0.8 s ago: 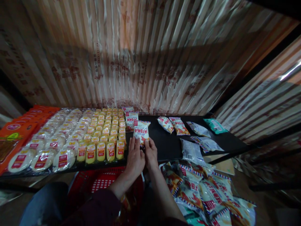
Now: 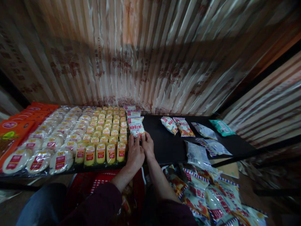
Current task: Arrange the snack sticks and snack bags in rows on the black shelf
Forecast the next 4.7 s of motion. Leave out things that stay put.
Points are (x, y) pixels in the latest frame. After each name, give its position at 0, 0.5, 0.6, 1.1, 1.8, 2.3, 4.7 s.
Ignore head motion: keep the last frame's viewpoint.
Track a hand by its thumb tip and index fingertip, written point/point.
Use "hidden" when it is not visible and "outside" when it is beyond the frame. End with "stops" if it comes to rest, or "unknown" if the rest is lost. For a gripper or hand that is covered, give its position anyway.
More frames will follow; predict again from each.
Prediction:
left hand: (140, 147)/(138, 136) (141, 144)/(138, 135) (141, 144)/(138, 135) (142, 144)/(138, 135) (142, 143)/(137, 135) (142, 144)/(137, 135) (92, 198)/(94, 199)
right hand: (143, 134)/(142, 131) (142, 134)/(141, 131) (141, 135)/(142, 131) (142, 129)/(144, 125) (139, 126)/(141, 123) (140, 127)/(142, 123) (92, 215)/(93, 216)

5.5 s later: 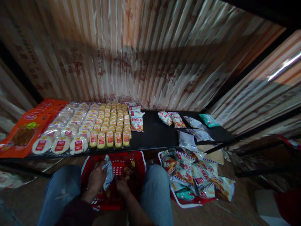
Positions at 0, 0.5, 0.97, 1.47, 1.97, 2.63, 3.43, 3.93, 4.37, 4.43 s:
white shrimp snack bag with striped edges: (108, 173) (111, 183) (113, 190) (121, 190) (130, 172) (136, 163) (137, 166) (134, 167) (135, 170) (135, 171)
left hand: (105, 168)/(106, 162) (105, 172)/(106, 169) (110, 173)/(109, 172) (119, 165)/(114, 175) (120, 168)/(119, 173) (128, 167)/(126, 168) (139, 160)/(136, 157) (133, 154)/(130, 154) (134, 155)/(132, 155) (134, 156)/(133, 155)
right hand: (113, 180)/(109, 182) (121, 175)/(119, 169) (109, 199)/(111, 175) (133, 173)/(123, 174) (149, 168)/(133, 165) (145, 168)/(137, 159) (141, 168)/(137, 161) (139, 167)/(135, 160) (144, 156)/(138, 156) (144, 155)/(138, 156)

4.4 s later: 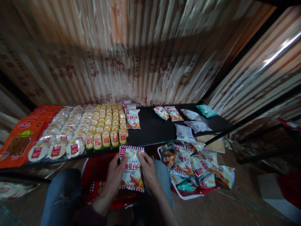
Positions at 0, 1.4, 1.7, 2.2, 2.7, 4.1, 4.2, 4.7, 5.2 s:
white shrimp snack bag with striped edges: (131, 168) (136, 144) (141, 141) (141, 138) (143, 136) (137, 137) (137, 137) (137, 138) (145, 133)
left hand: (129, 153)/(129, 153) (134, 150)/(133, 147) (138, 148)/(136, 145) (137, 145)/(136, 143) (138, 145)/(137, 141) (136, 140)/(136, 137) (135, 140)/(135, 137) (133, 140)/(134, 136) (139, 141)/(141, 135)
right hand: (138, 152)/(134, 153) (143, 149)/(141, 146) (148, 145)/(145, 145) (148, 142)/(146, 142) (150, 140)/(148, 141) (143, 153)/(142, 143) (143, 151)/(143, 141) (139, 151)/(144, 138) (146, 140)/(148, 135)

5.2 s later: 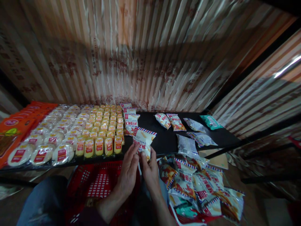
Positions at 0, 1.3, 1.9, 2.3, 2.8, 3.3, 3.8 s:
white shrimp snack bag with striped edges: (143, 143) (135, 130) stops
left hand: (136, 153)/(138, 145) (136, 147)/(135, 137) (135, 149)/(136, 136) stops
right hand: (144, 152)/(147, 145) (137, 135)/(140, 129) (137, 125)/(137, 122) (138, 126)/(139, 121) (150, 119)/(143, 118) unknown

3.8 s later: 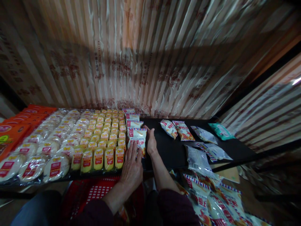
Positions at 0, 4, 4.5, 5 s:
white shrimp snack bag with striped edges: hidden hidden (118, 195) (111, 204)

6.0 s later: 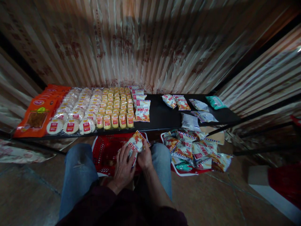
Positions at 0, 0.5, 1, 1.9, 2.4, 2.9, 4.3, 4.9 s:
white shrimp snack bag with striped edges: (134, 145) (134, 146) (133, 143) (126, 142) (131, 149) (135, 151) (136, 148) (140, 147)
left hand: (131, 163)/(136, 151) (124, 161)/(130, 148) (124, 154)/(117, 141) (117, 130)/(111, 124) (126, 135)/(122, 128) (132, 134)/(129, 127) (133, 144)/(131, 142) (134, 149)/(134, 142)
right hand: (144, 139)/(137, 139) (146, 142)/(142, 141) (143, 143)/(142, 142) (134, 154)/(135, 148) (139, 148)/(135, 142) (140, 151)/(137, 143) (141, 147)/(138, 141) (145, 145)/(141, 140)

